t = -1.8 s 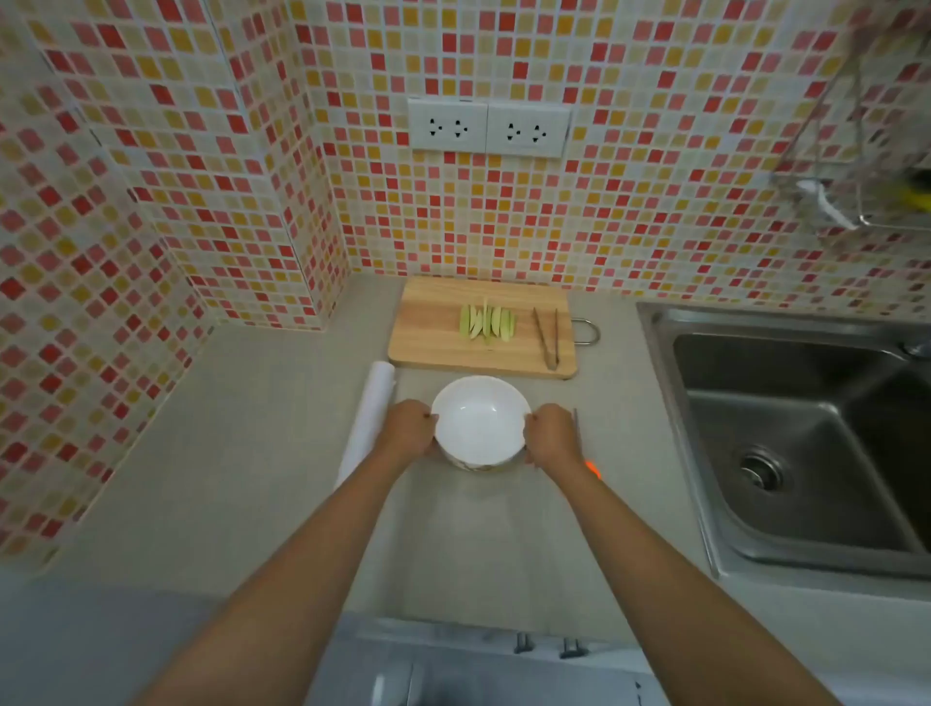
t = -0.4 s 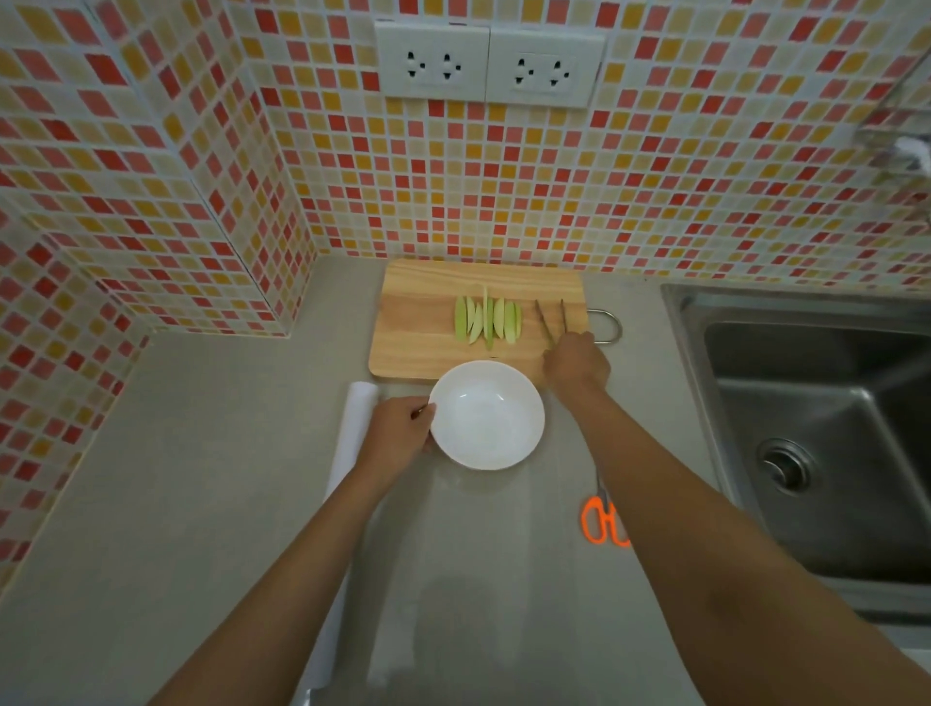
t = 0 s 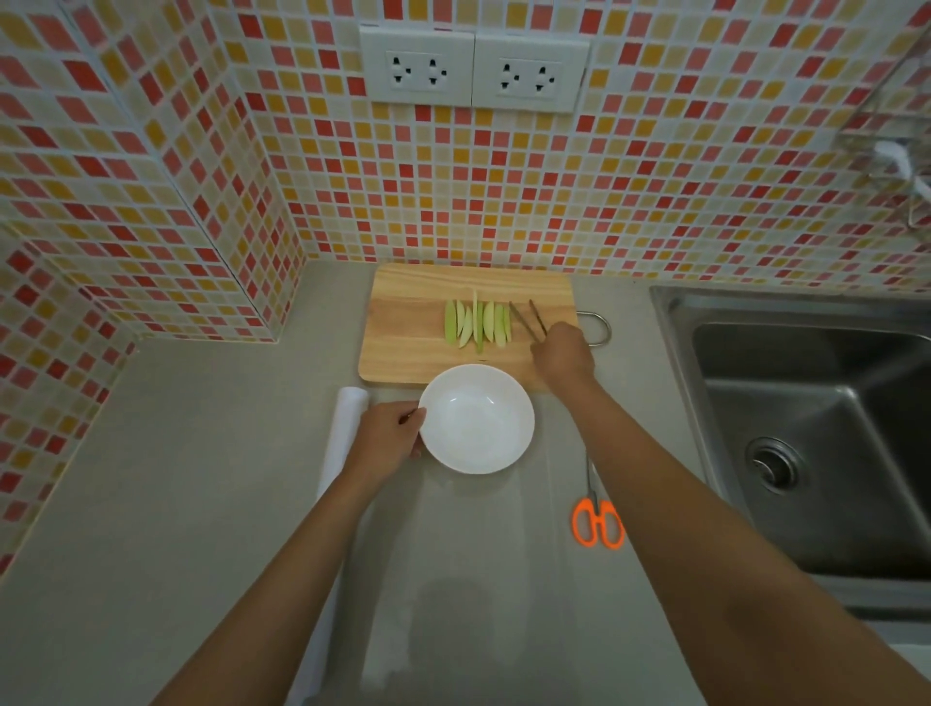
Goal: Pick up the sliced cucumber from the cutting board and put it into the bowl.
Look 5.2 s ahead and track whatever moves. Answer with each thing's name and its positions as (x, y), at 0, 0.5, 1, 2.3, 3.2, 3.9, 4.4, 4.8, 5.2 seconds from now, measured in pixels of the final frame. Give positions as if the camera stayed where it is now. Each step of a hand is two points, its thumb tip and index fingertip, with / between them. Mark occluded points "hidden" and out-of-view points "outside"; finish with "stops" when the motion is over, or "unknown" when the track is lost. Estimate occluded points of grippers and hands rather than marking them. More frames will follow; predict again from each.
metal tongs: (531, 323) (514, 328) (496, 376) (505, 322) (490, 329) (485, 424) (483, 331) (480, 322) (492, 346)
cucumber slice: (508, 323) (509, 321) (483, 367) (467, 423) stops
cucumber slice: (499, 325) (499, 325) (499, 325) (501, 319) (485, 439) stops
cucumber slice: (489, 322) (489, 322) (489, 322) (489, 322) (489, 322) (476, 400) (476, 438) stops
right hand: (544, 345)/(546, 348) (535, 351)/(524, 360) (527, 393)/(528, 419) (524, 352)/(510, 355) (515, 353)/(505, 360) (504, 440)/(511, 462) (503, 354)/(499, 372) (502, 349)/(489, 357) (517, 366)/(518, 390)

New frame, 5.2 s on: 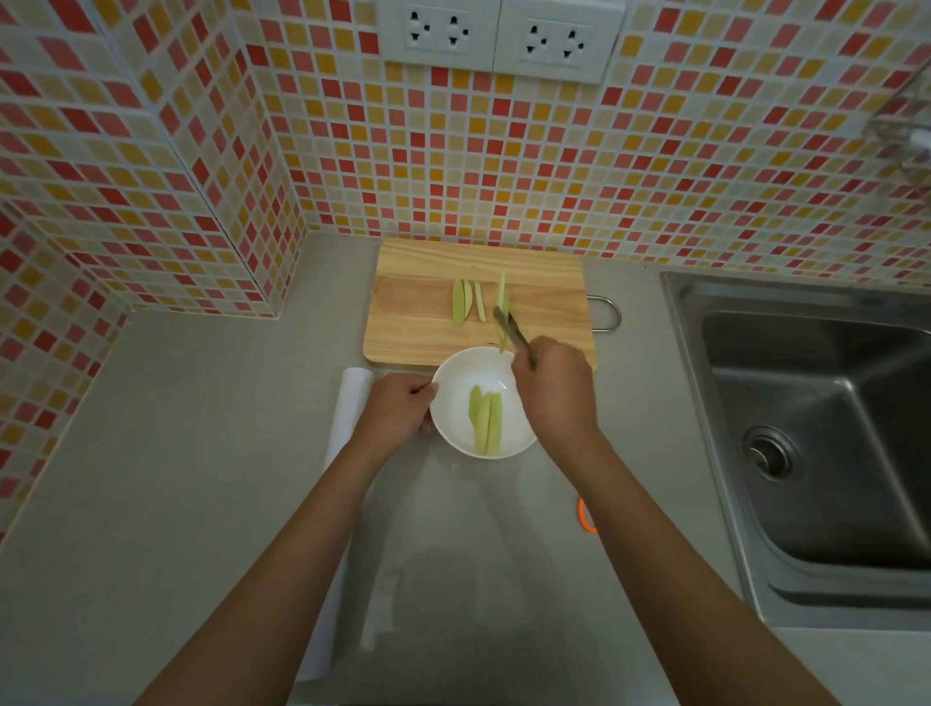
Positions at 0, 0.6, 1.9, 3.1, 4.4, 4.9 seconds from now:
metal tongs: (512, 332) (509, 334) (473, 303) (464, 298) (552, 302) (554, 318)
cucumber slice: (503, 311) (505, 418) stops
cucumber slice: (468, 298) (468, 298) (468, 294) (456, 430) stops
cucumber slice: (458, 303) (458, 303) (458, 303) (460, 293) (467, 437) (467, 437)
left hand: (429, 382)/(436, 402) (429, 383)/(437, 404) (429, 384)/(437, 406) (430, 384)/(432, 409) (428, 382)/(439, 403) (429, 402)/(448, 411)
right hand: (531, 352)/(532, 377) (523, 352)/(525, 371) (489, 320)/(480, 329) (482, 321)/(470, 319) (539, 322)/(562, 328) (554, 413)/(549, 436)

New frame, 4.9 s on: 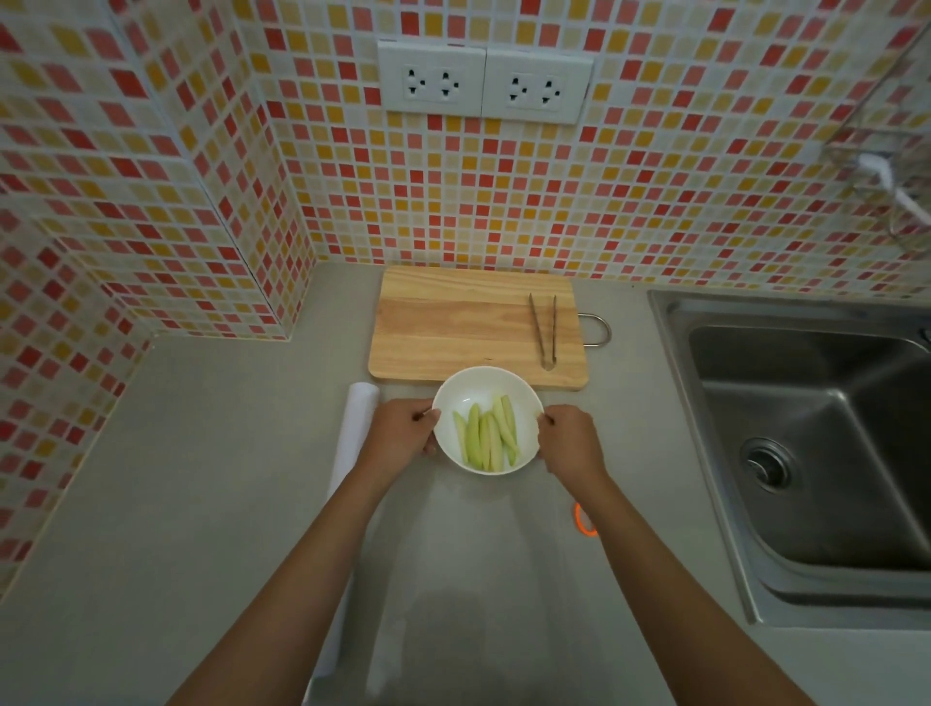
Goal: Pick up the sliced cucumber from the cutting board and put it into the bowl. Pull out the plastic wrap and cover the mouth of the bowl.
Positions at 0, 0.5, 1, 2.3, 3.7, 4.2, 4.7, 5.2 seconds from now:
white bowl: (487, 421) (479, 548) (492, 601) stops
roll of plastic wrap: (340, 477) (340, 477) (349, 503) (441, 462) (450, 442) (452, 431) (447, 424) (439, 408)
left hand: (430, 412)/(448, 420) (419, 457)/(437, 460) (363, 440)/(344, 431) (443, 406)/(444, 409) (449, 394)/(465, 415) (446, 373)/(455, 396) (439, 365)/(452, 395) (417, 352)/(441, 374)
right hand: (547, 420)/(543, 441) (545, 470)/(540, 493) (544, 454)/(538, 467) (501, 347)/(493, 369) (490, 379)/(489, 399) (479, 397)/(483, 419) (480, 410)/(483, 432) (461, 443)/(461, 469)

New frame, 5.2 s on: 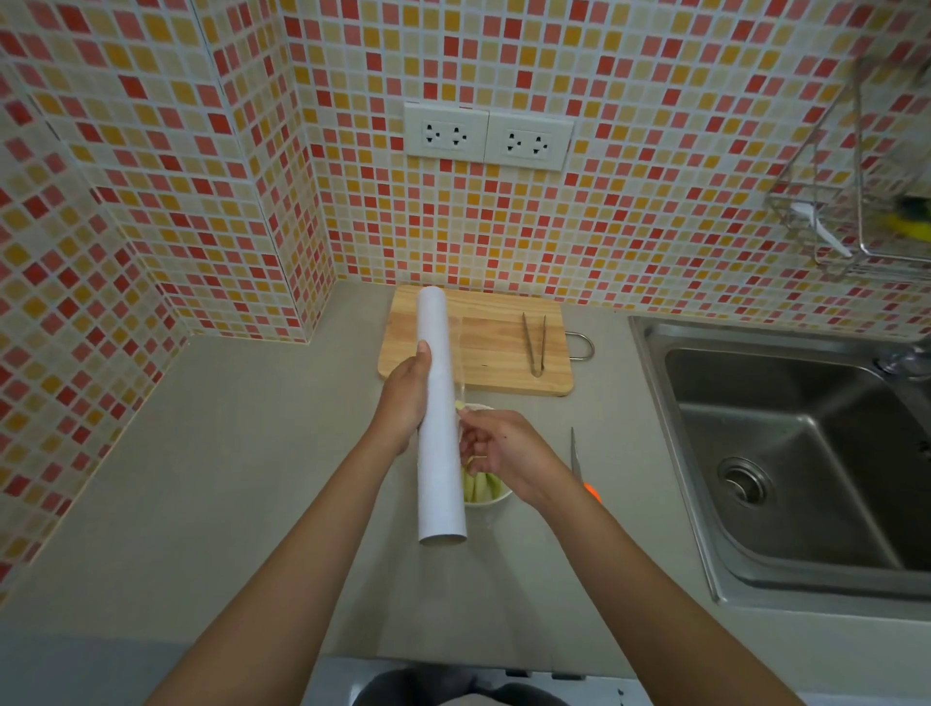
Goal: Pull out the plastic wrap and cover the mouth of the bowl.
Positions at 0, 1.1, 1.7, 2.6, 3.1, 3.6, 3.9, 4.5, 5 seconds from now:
roll of plastic wrap: (438, 413) (437, 400) (432, 405) (446, 428) (445, 425) (442, 429) (442, 435) (429, 442) (422, 442)
left hand: (424, 340)/(442, 364) (421, 331)/(441, 359) (417, 334)/(432, 365) (449, 359)/(447, 394) (448, 363)/(449, 393) (466, 366)/(446, 390) (451, 369)/(448, 392) (458, 381)/(439, 402) (438, 381)/(430, 404)
right hand: (458, 414)/(457, 434) (479, 397)/(476, 416) (474, 401)/(470, 414) (487, 393)/(482, 395) (504, 382)/(497, 385) (519, 382)/(513, 384) (526, 388)/(517, 392) (546, 398)/(539, 402) (546, 406)/(539, 409)

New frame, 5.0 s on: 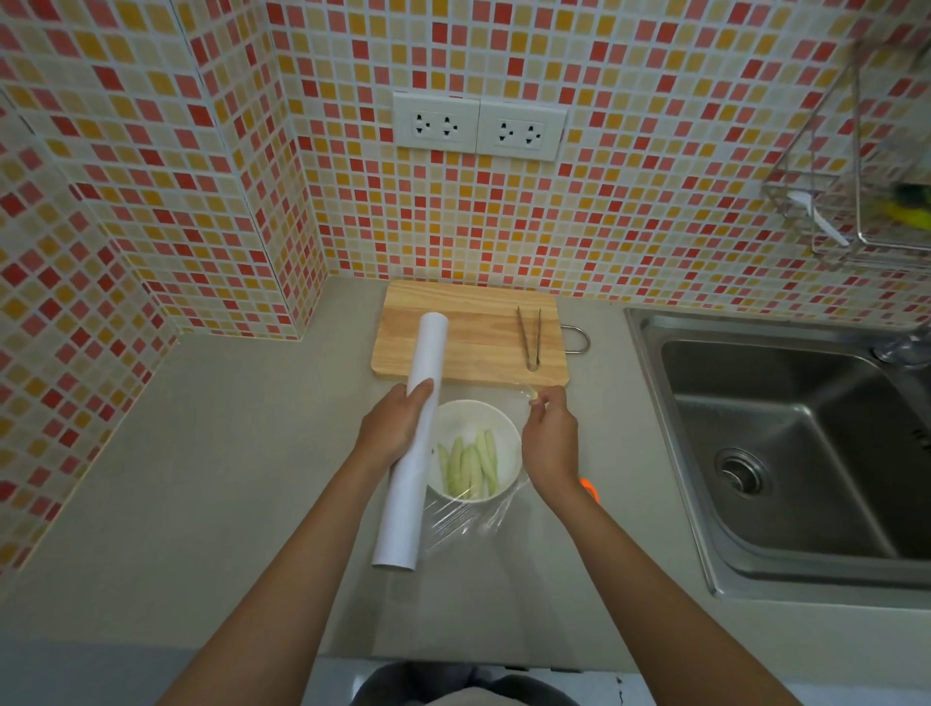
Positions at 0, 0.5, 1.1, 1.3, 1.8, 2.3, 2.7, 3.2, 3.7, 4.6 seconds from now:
roll of plastic wrap: (416, 440) (405, 442) (396, 443) (396, 441) (392, 453) (389, 456) (391, 455) (385, 461) stops
left hand: (431, 379)/(424, 402) (420, 375)/(400, 399) (416, 389)/(389, 412) (406, 389)/(388, 407) (409, 405)/(387, 432) (399, 404)/(379, 431) (396, 411)/(378, 434) (396, 416)/(377, 445) (399, 416)/(374, 442) (385, 416)/(370, 442)
right hand: (541, 402)/(534, 405) (553, 401)/(545, 406) (551, 406)/(545, 411) (552, 403)/(548, 405) (549, 412)/(545, 417) (546, 420)/(545, 424) (553, 419)/(549, 424) (548, 422)/(545, 427) (551, 422)/(548, 426) (539, 434)/(537, 432)

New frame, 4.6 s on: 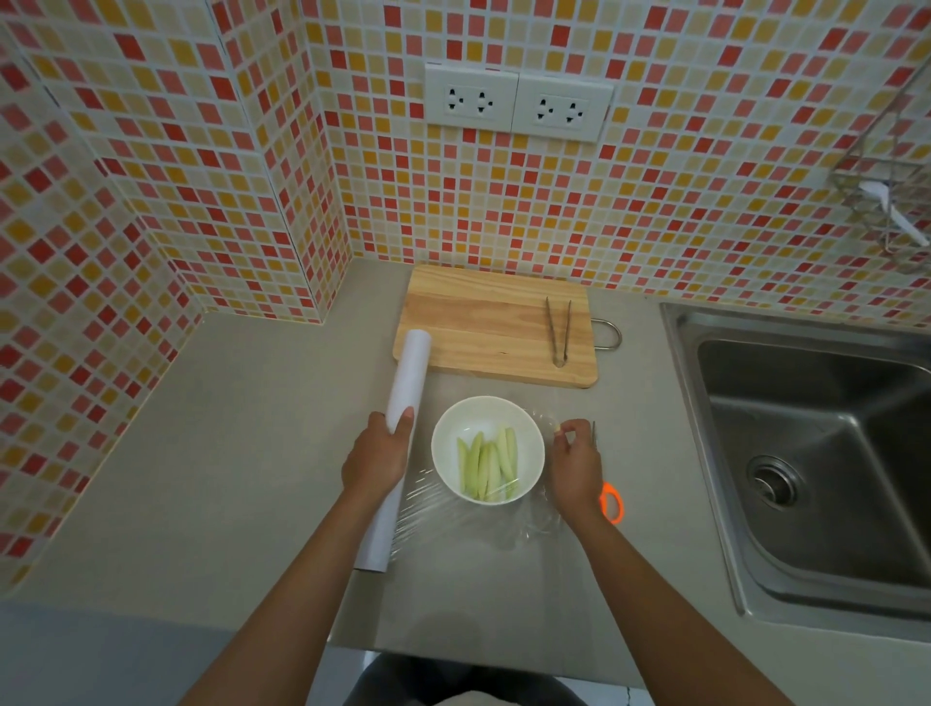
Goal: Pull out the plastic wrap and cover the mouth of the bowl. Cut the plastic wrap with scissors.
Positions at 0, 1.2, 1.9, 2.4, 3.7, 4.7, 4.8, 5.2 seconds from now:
orange-handled scissors: (607, 491) (607, 491) (607, 491) (607, 491) (607, 491) (590, 503) (588, 505) (601, 521)
left hand: (405, 408)/(388, 433) (399, 409)/(386, 429) (393, 407)/(375, 429) (397, 410)/(378, 430) (394, 411)/(376, 426) (383, 413)/(378, 421) stops
right hand: (563, 434)/(561, 432) (552, 398)/(542, 391) (528, 418)/(522, 437) (530, 424)/(510, 424) (530, 434)/(523, 451) (601, 496)/(608, 498) (599, 496)/(605, 502) (598, 508)/(611, 516)

